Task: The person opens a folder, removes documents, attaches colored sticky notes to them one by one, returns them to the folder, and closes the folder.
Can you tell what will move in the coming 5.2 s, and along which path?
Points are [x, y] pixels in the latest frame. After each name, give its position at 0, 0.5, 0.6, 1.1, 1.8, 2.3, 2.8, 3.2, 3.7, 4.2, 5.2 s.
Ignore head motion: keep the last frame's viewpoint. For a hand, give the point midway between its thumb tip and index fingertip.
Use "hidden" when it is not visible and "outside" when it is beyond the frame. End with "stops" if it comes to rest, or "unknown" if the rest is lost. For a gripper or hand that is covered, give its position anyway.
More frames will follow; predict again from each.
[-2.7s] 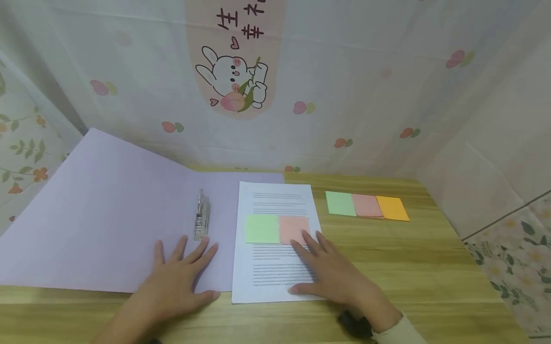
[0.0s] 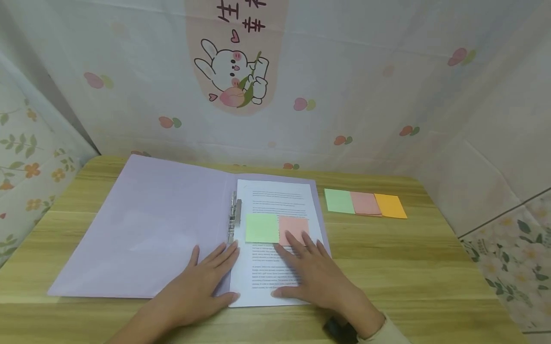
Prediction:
left hand: [242, 273] [235, 270] [228, 267] [187, 243] [235, 198] [234, 195] [230, 210] [225, 223] [229, 235] [230, 244] [229, 253]

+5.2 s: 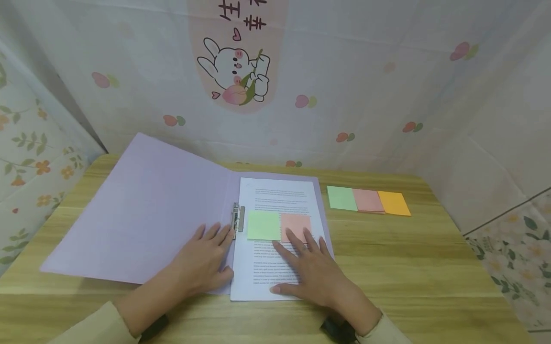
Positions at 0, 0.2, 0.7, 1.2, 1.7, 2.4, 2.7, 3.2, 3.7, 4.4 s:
lilac plastic folder: [205, 223] [205, 223] [204, 222] [204, 221] [204, 221] [205, 221] [205, 220] [218, 219] [237, 222] [278, 229]
left hand: [231, 249] [230, 248] [232, 247] [228, 245] [102, 201] [79, 211] [84, 200] [124, 181] [225, 208] [295, 254]

